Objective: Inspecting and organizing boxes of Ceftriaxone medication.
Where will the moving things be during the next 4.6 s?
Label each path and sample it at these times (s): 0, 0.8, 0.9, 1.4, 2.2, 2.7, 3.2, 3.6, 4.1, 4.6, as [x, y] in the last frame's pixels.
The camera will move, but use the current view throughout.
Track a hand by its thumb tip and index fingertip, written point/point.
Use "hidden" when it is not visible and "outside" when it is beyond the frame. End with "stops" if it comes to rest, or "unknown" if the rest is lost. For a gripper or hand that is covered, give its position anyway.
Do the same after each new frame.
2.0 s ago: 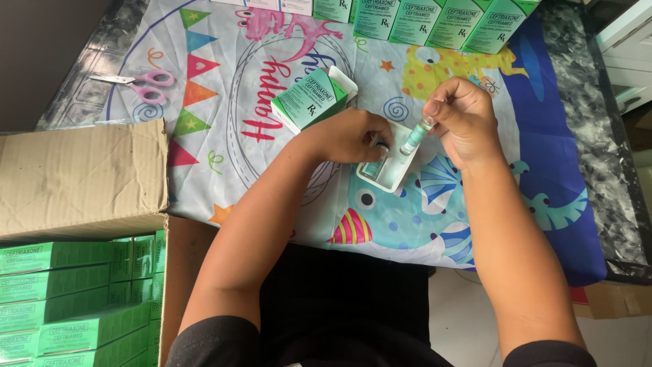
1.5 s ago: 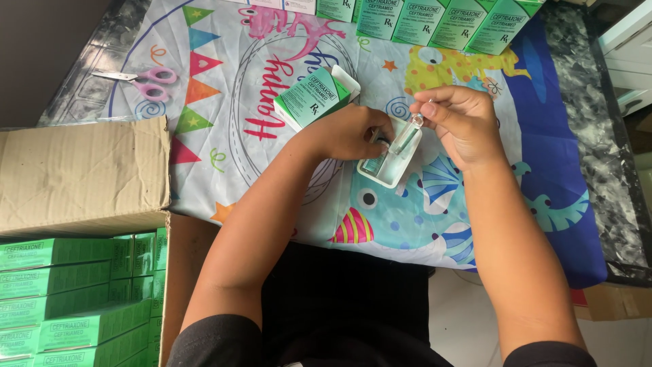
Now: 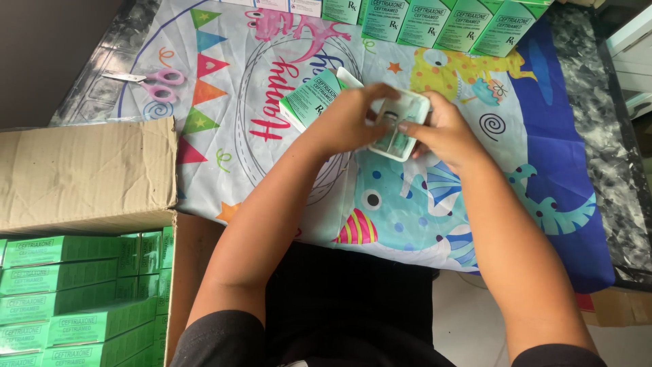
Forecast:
green Ceftriaxone box: [316, 98] [350, 110] [356, 107] [360, 84] [351, 55] [389, 75] [372, 72] [376, 72] [346, 83] [341, 108]
white plastic tray: [398, 125] [419, 104] [416, 104] [425, 102] [425, 102] [405, 128] [398, 132] [398, 132] [400, 127] [400, 124]
glass ampoule: [401, 138] [410, 118] [407, 119] [410, 108] [416, 117] [400, 139] hidden hidden hidden hidden
dark-capped glass vial: [385, 133] [404, 101] [404, 101] [416, 89] [412, 102] [392, 126] hidden hidden hidden hidden
folded white leaflet: hidden hidden hidden hidden hidden hidden hidden [403, 127] [400, 130] [391, 134]
left hand: [387, 130]/[393, 97] [382, 136]/[378, 90] [384, 129]/[382, 76] [366, 115]/[385, 40] [344, 101]/[333, 27] [372, 107]/[371, 34] [370, 80]/[359, 19] [361, 74]/[352, 27] [324, 79]/[316, 41] [330, 100]/[324, 77]
right hand: [400, 129]/[404, 102] [419, 108]/[420, 97] [416, 109]/[421, 95] [423, 103]/[446, 93] [432, 103]/[438, 93] [406, 131]/[418, 120] [396, 123]/[397, 113] [413, 118]/[415, 96] [409, 138]/[396, 112] [389, 133]/[411, 112]

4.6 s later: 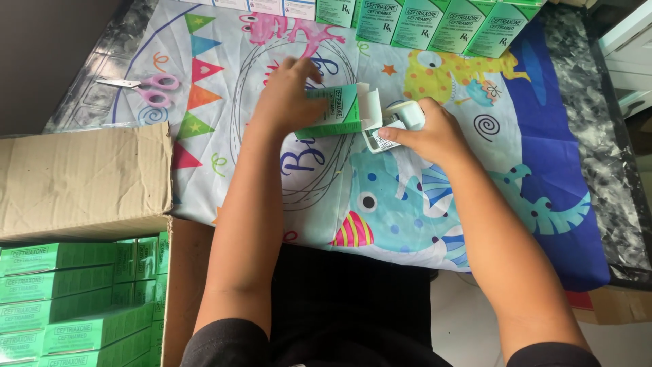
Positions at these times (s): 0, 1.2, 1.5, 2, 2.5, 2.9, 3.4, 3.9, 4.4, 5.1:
green Ceftriaxone box: [334, 111] [356, 125] [361, 126] [365, 127] [377, 116] [399, 115] [405, 122] [392, 121] [388, 130] [414, 120]
white plastic tray: [393, 125] [407, 119] [411, 119] [399, 115] hidden hidden hidden hidden hidden hidden
folded white leaflet: [385, 136] [400, 128] [400, 128] hidden hidden hidden hidden hidden hidden hidden
left hand: [323, 104]/[316, 81] [374, 161]/[377, 99] [381, 158]/[383, 94] [385, 155]/[387, 93] [389, 134]/[384, 74] [399, 121]/[375, 69] [396, 128]/[391, 95] [393, 123]/[383, 82] [385, 105]/[381, 99] [387, 128]/[403, 91]
right hand: [383, 135]/[404, 114] [400, 115]/[418, 111] [399, 112]/[423, 111] [387, 113]/[405, 110] [390, 119]/[384, 111] [417, 104]/[436, 78] [448, 85]/[451, 85] [415, 102]/[418, 97] [411, 109]/[417, 110] [419, 144]/[434, 99]

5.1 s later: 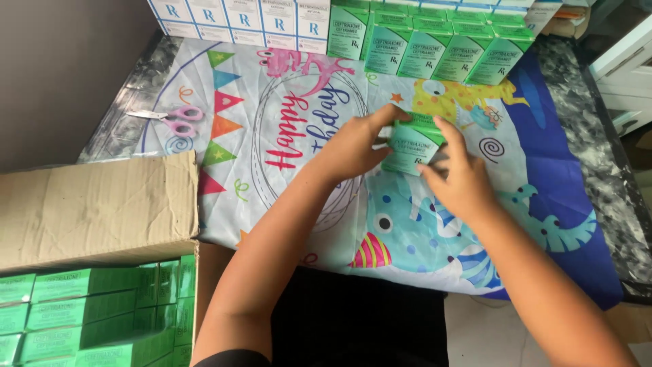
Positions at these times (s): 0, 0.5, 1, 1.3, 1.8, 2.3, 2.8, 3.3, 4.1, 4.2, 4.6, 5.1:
green Ceftriaxone box: [413, 145] [389, 64] [363, 76] stops
green Ceftriaxone box: hidden hidden hidden hidden outside outside [335, 202] [377, 154] [373, 160] [373, 159] [369, 156] [371, 160]
left hand: [389, 152]/[403, 118] [365, 80]/[359, 59] [349, 82]/[337, 55] unknown
right hand: [421, 166]/[433, 124] [392, 88]/[404, 84] [385, 86]/[394, 89] [324, 136]/[330, 135] [291, 183]/[285, 176] [278, 225]/[276, 215] [366, 168]/[358, 154] [410, 137]/[400, 143] [424, 142]/[401, 141] [424, 141]/[411, 127] [412, 152]/[412, 156] [410, 165]/[406, 129]

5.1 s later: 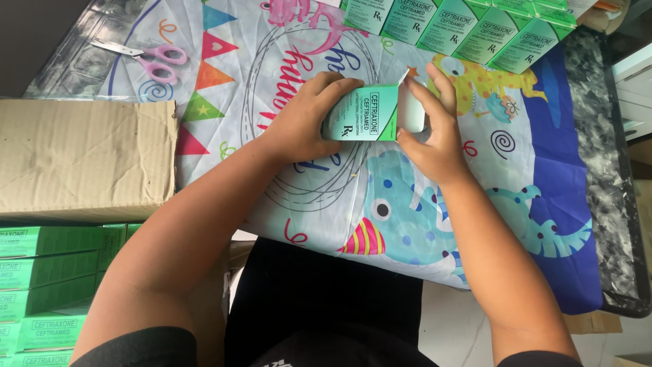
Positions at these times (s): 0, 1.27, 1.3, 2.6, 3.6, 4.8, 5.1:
green Ceftriaxone box: [363, 114] [379, 120] [379, 120] [338, 96] stops
white plastic tray: hidden [426, 114] [427, 114] [389, 145] [382, 152] stops
folded white leaflet: hidden [418, 120] [418, 120] [363, 131] [357, 110] stops
dark-capped glass vial: hidden hidden hidden [379, 152] [379, 139] stops
left hand: [339, 147]/[359, 81] [348, 153]/[372, 86] [348, 153]/[371, 86] [354, 143]/[374, 119] [390, 127]/[395, 115] [381, 123]/[396, 114] [378, 126]/[398, 122]
right hand: [401, 129]/[405, 88] [453, 101]/[442, 108] [455, 101]/[442, 108] [406, 114]/[406, 118] [397, 118]/[396, 119] stops

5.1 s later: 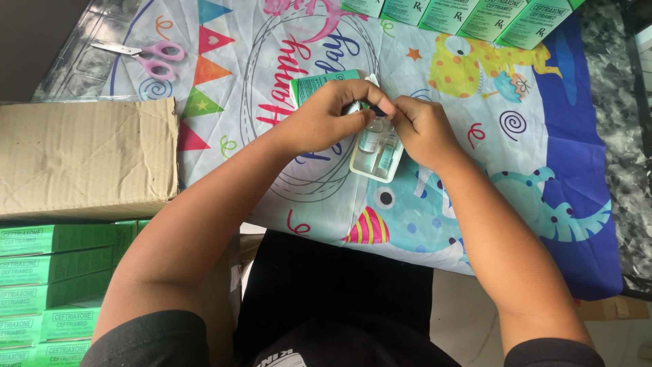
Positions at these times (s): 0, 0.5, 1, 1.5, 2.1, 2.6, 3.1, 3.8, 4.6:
green Ceftriaxone box: [324, 88] [324, 88] [324, 88] [324, 88] [324, 88] [324, 88] [324, 88] [324, 88] [343, 98]
white plastic tray: [377, 146] [376, 144] [377, 139] [380, 141] [380, 142] [380, 143] [382, 143] [393, 141] [389, 142]
folded white leaflet: [351, 107] hidden hidden hidden hidden hidden hidden hidden [388, 153]
dark-capped glass vial: [373, 131] [368, 146] [369, 147] [369, 147] [369, 147] [369, 147] [369, 147] [372, 144] [377, 142]
glass ampoule: [386, 156] [386, 156] [386, 156] [388, 151] [411, 134] [394, 136] [390, 150] hidden hidden
left hand: [370, 119]/[390, 113] [380, 133]/[376, 119] [368, 176]/[369, 133] [369, 177]/[366, 138] [368, 178]/[367, 137] [368, 178]/[368, 136] [373, 175]/[375, 125] [392, 158]/[394, 135] [356, 109]/[366, 92]
right hand: [392, 112]/[390, 114] [389, 110]/[388, 112] [396, 113]/[388, 105] [408, 139]/[400, 132] [425, 97]/[431, 100] [416, 108]/[413, 103] [396, 122]/[400, 119] [401, 127]/[404, 123] [398, 141]/[392, 135]

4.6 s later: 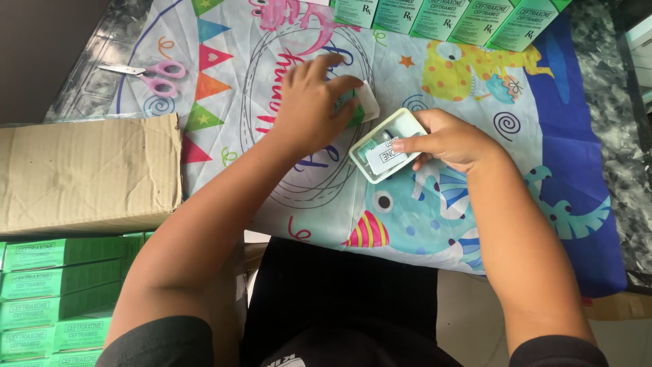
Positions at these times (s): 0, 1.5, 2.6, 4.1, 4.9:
green Ceftriaxone box: [336, 105] [345, 131] [351, 134] [357, 115] [363, 132]
white plastic tray: [388, 146] [395, 122] [394, 125] hidden hidden
folded white leaflet: [387, 156] [385, 128] [394, 129] hidden hidden
dark-capped glass vial: [375, 146] [386, 112] hidden hidden hidden
left hand: [353, 114]/[363, 97] [364, 158]/[372, 93] [367, 156]/[380, 94] [372, 141]/[360, 78] [358, 140]/[381, 100]
right hand: [397, 144]/[391, 139] [392, 123]/[401, 101] [379, 131]/[393, 110] [371, 139]/[368, 95] [394, 121]/[396, 116]

